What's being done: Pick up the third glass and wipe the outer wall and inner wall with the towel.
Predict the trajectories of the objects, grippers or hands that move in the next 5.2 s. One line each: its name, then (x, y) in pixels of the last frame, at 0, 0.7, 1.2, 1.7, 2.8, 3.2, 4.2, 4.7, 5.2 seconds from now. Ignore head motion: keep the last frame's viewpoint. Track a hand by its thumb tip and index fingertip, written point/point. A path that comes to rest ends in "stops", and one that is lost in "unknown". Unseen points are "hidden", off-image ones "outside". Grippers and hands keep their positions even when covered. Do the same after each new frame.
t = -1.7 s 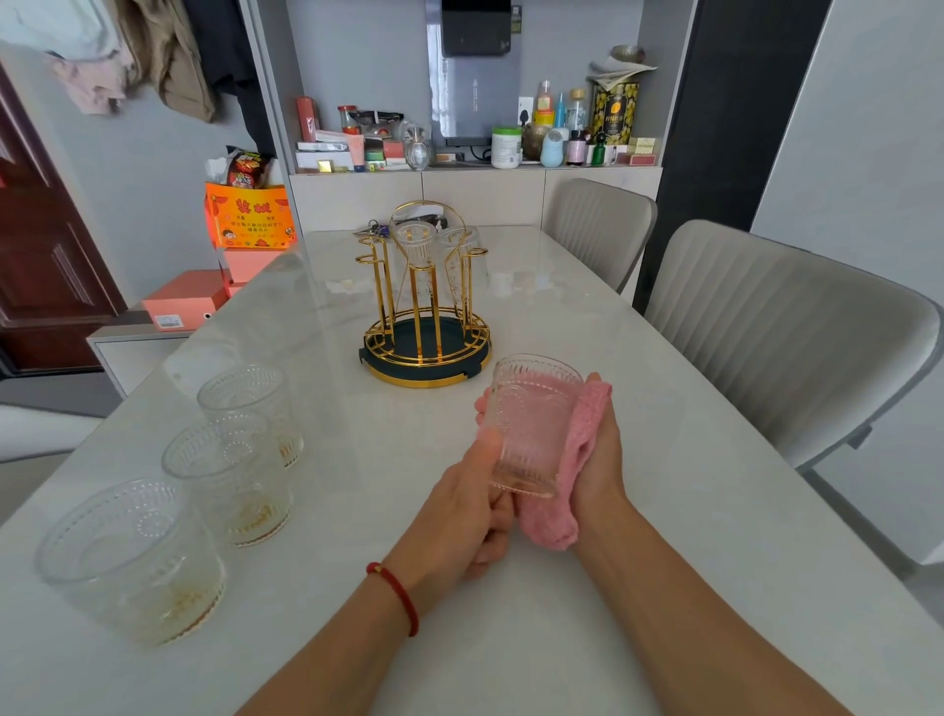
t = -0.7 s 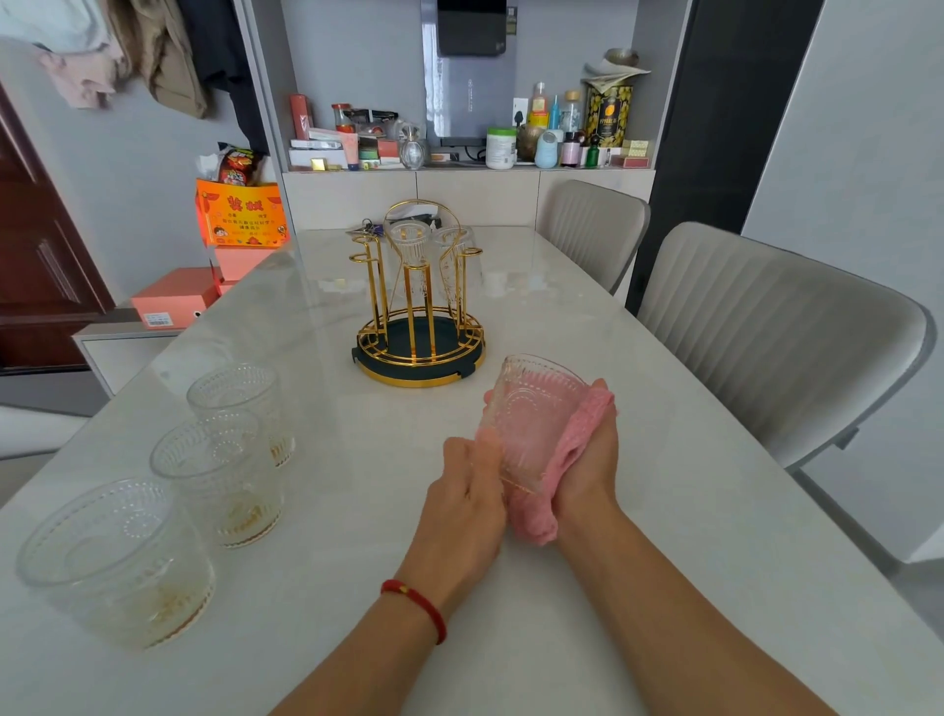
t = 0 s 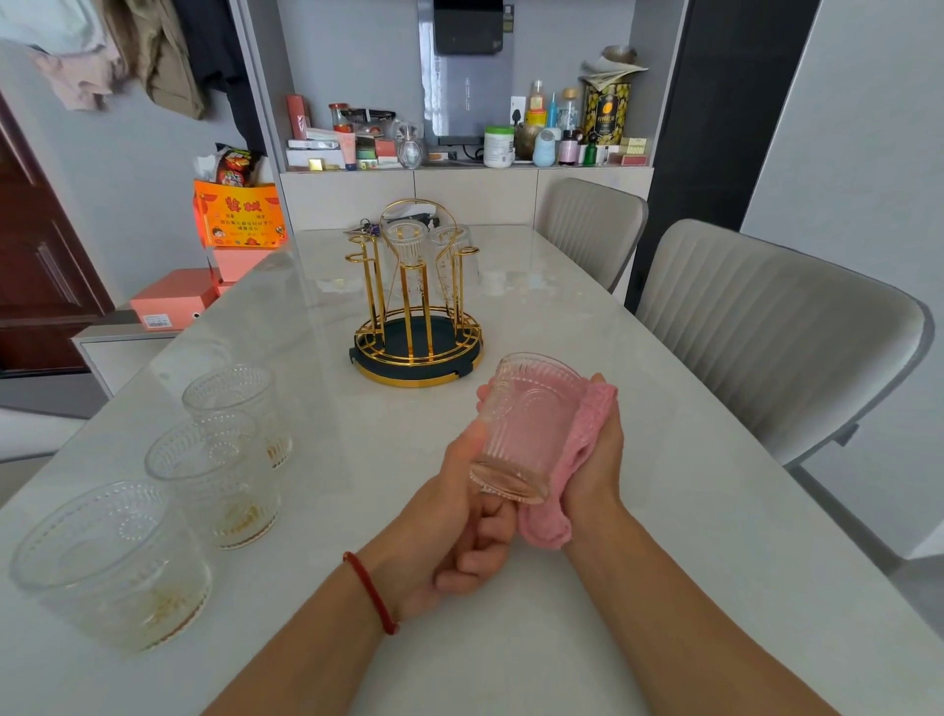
clear ribbed drinking glass: (525, 427) (446, 409) (452, 459) (463, 477) (461, 478) (451, 480) (463, 480) (454, 484) (451, 483)
pink towel: (574, 461) (503, 406) (479, 489) (475, 502) (496, 512) (472, 514) (501, 512) (478, 519) (470, 513)
left hand: (484, 417)/(488, 520) (403, 406)/(436, 414) (401, 408)/(410, 436) (421, 400)/(410, 455) (402, 404)/(453, 404) (391, 404)/(445, 423) (403, 417)/(455, 409) (386, 410)/(436, 413) (391, 405)/(441, 417)
right hand: (592, 376)/(536, 377) (511, 369)/(486, 395) (439, 599)/(449, 573) (483, 465)/(494, 594) (523, 416)/(435, 481) (511, 444)/(463, 552) (529, 410)/(434, 474) (515, 420)/(418, 492) (511, 439)/(473, 564)

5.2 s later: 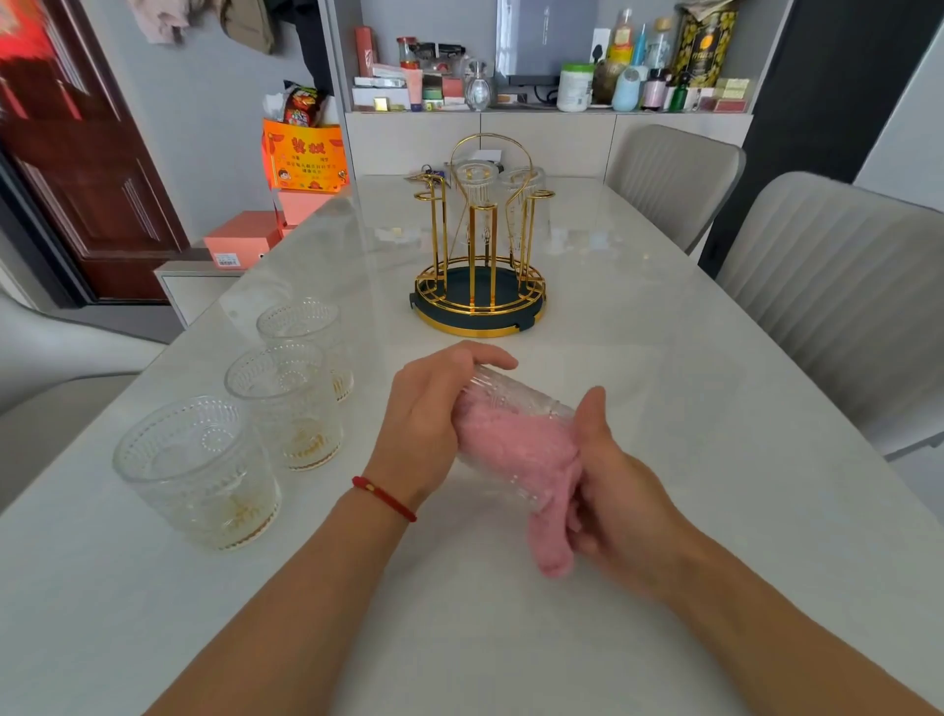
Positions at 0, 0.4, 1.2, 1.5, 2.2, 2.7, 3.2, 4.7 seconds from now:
clear ribbed drinking glass: (515, 431) (513, 436) (515, 429) (519, 418) (513, 414) (517, 404) (515, 411) (469, 370)
pink towel: (535, 462) (525, 456) (530, 455) (545, 446) (516, 427) (534, 426) (538, 438) (601, 366)
left hand: (459, 346)/(509, 364) (479, 362)/(521, 391) (467, 349)/(508, 372) (460, 350)/(510, 349) (475, 353)/(514, 370) (463, 342)/(512, 342) (456, 342)/(503, 334) (445, 354)/(485, 368)
right hand: (588, 390)/(534, 513) (560, 409)/(519, 524) (572, 398)/(527, 526) (581, 366)/(486, 430) (532, 402)/(498, 487) (585, 364)/(508, 465) (584, 350)/(486, 448) (677, 333)/(579, 341)

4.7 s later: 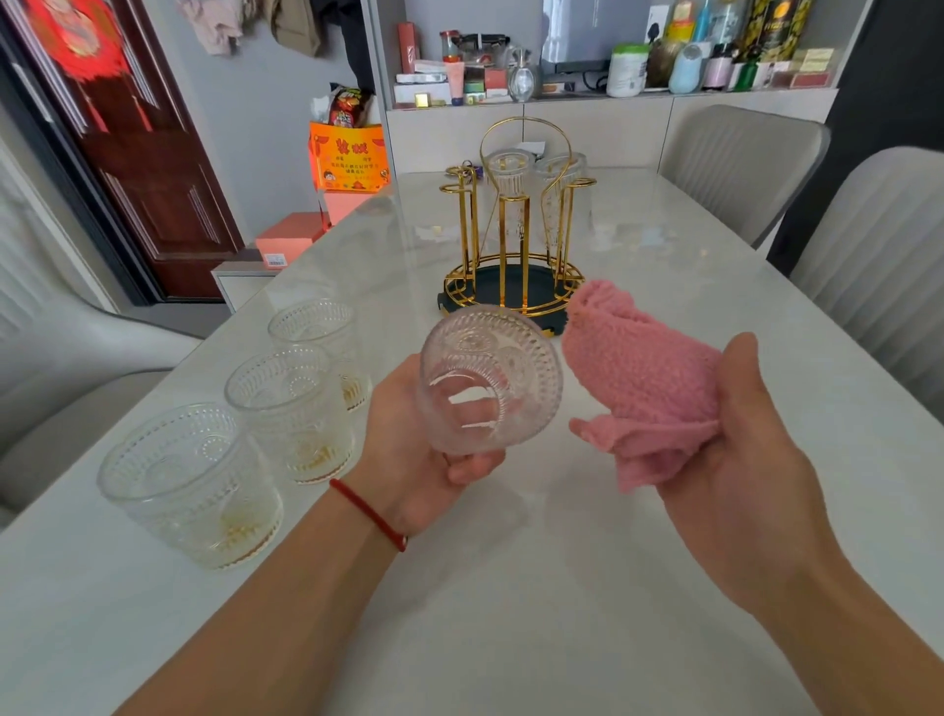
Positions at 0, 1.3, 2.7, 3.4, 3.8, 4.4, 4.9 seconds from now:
clear ribbed drinking glass: (487, 382) (524, 442) (544, 417) (517, 469) (528, 447) (539, 437) (540, 440)
pink towel: (643, 384) (605, 445) (617, 475) (607, 460) (621, 451) (635, 436) (629, 433)
left hand: (460, 363)/(506, 381) (489, 386)/(478, 432) (483, 359)/(495, 428) (496, 400)/(484, 450) (495, 378)/(475, 438) (504, 365)/(506, 451) (518, 377)/(486, 445)
right hand: (744, 348)/(617, 353) (576, 429)/(609, 446) (591, 418)/(617, 457) (574, 452)/(595, 424) (581, 441)/(606, 427) (610, 405)/(628, 417) (620, 413)/(605, 374)

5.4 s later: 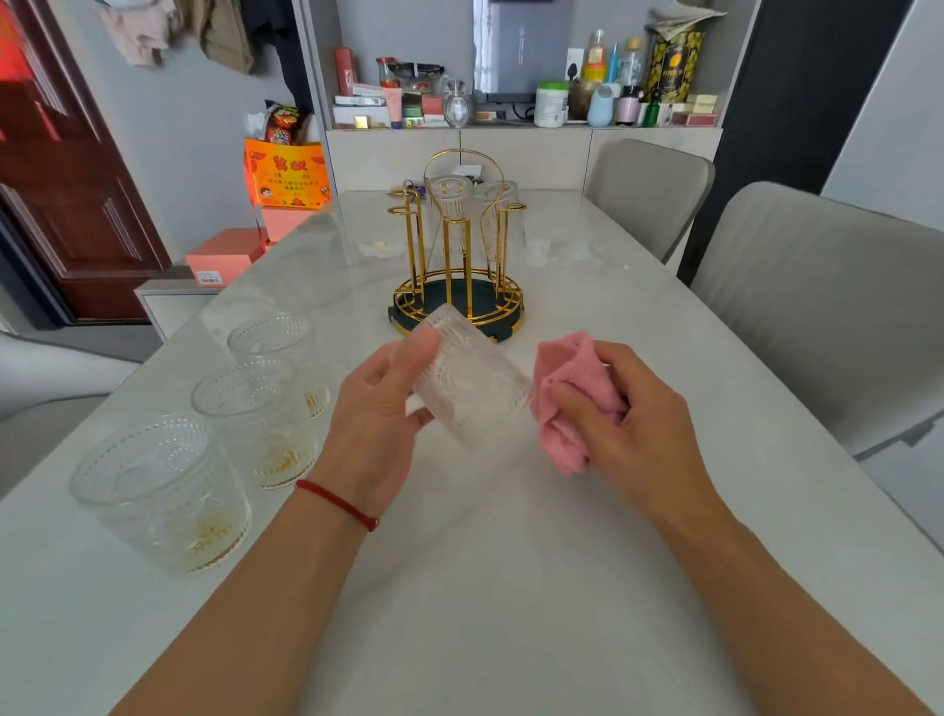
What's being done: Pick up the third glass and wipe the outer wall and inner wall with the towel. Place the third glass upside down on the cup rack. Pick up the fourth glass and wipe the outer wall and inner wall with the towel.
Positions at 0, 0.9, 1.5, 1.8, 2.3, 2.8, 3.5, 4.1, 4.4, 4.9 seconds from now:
clear ribbed drinking glass: (469, 376) (448, 373) (359, 151) (360, 119) (408, 193) (405, 218) stops
pink towel: (572, 394) (547, 399) (528, 365) (521, 373) (524, 379) (512, 376) (532, 380) (497, 379) (503, 399) (563, 395)
clear ribbed drinking glass: (280, 363) (280, 363) (280, 363) (280, 363) (280, 363) (280, 363) (336, 292) (441, 364) (451, 376) (528, 355)
left hand: (443, 329)/(451, 339) (501, 404)/(466, 337) (351, 90)/(313, 138) (365, 68)/(319, 101) (422, 170)/(385, 183) (374, 204)/(338, 179) (378, 296)/(353, 220) (485, 309)/(431, 316) (486, 333)/(444, 336) (542, 398)/(509, 353)
right hand: (562, 387)/(562, 361) (540, 392)/(505, 373) (538, 332)/(520, 328) (555, 339)/(517, 333) (520, 356)/(523, 355) (516, 347)/(509, 358) (583, 331)/(546, 318) (563, 319)/(499, 325) (499, 338)/(503, 347) (582, 318)/(524, 346)

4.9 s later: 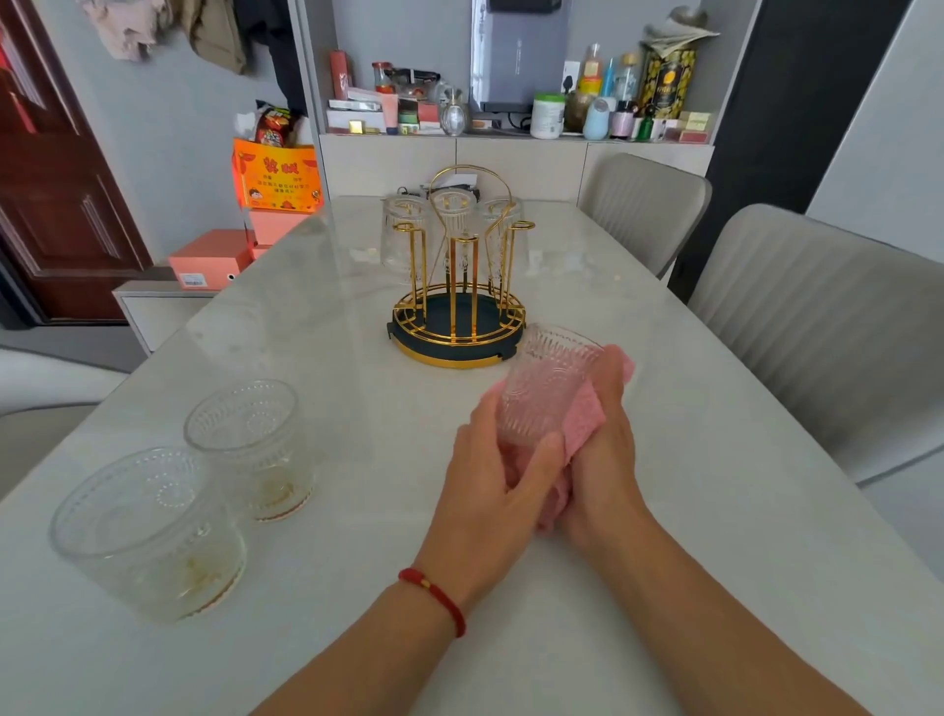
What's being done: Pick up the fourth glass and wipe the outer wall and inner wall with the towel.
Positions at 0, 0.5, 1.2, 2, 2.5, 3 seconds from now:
pink towel: (575, 425) (580, 432) (602, 412) (611, 417) stops
clear ribbed drinking glass: (544, 387) (536, 398) (557, 399) (564, 398) stops
left hand: (557, 431)/(521, 381) (541, 412)/(525, 446) (549, 400)/(550, 487) (534, 411)/(532, 485) (512, 392)/(549, 504) (559, 413)/(571, 497)
right hand: (598, 349)/(533, 371) (594, 337)/(512, 400) (615, 351)/(559, 379) (649, 354)/(565, 373) (631, 337)/(558, 385) (585, 402)/(574, 386)

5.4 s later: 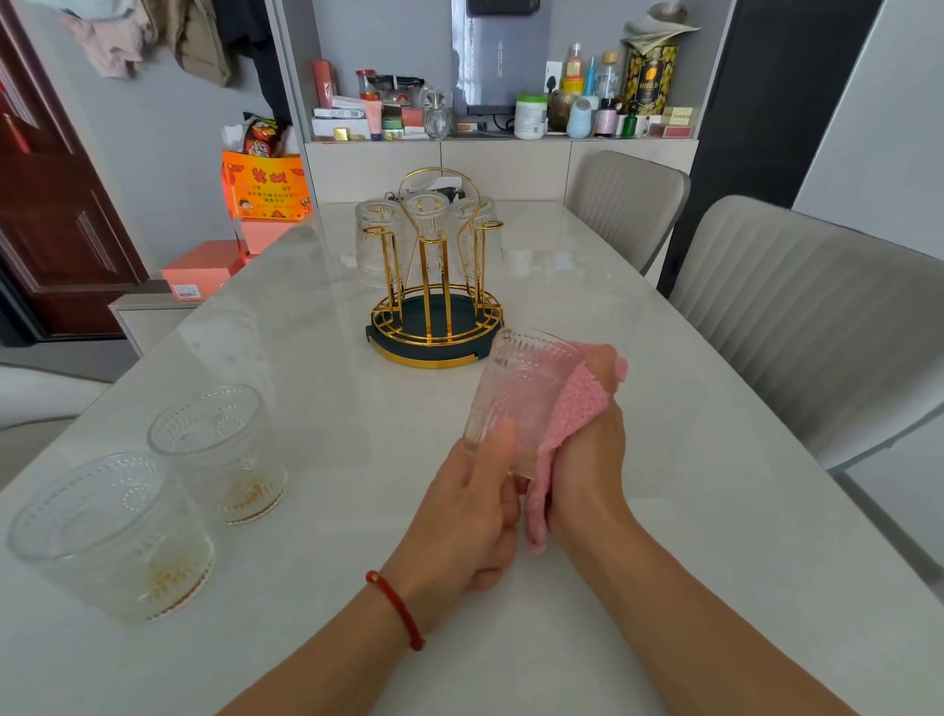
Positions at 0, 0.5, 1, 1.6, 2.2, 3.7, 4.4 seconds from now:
pink towel: hidden (572, 426) (580, 425) (612, 384) (487, 457) (491, 483) (492, 486)
clear ribbed drinking glass: (519, 402) (523, 405) (531, 407) (513, 412) (450, 425) (472, 463) (474, 463)
left hand: (511, 416)/(500, 506) (499, 412)/(490, 505) (507, 415)/(496, 504) (473, 399)/(498, 412) (399, 376)/(412, 441) (413, 387)/(451, 402) (422, 388)/(459, 409)

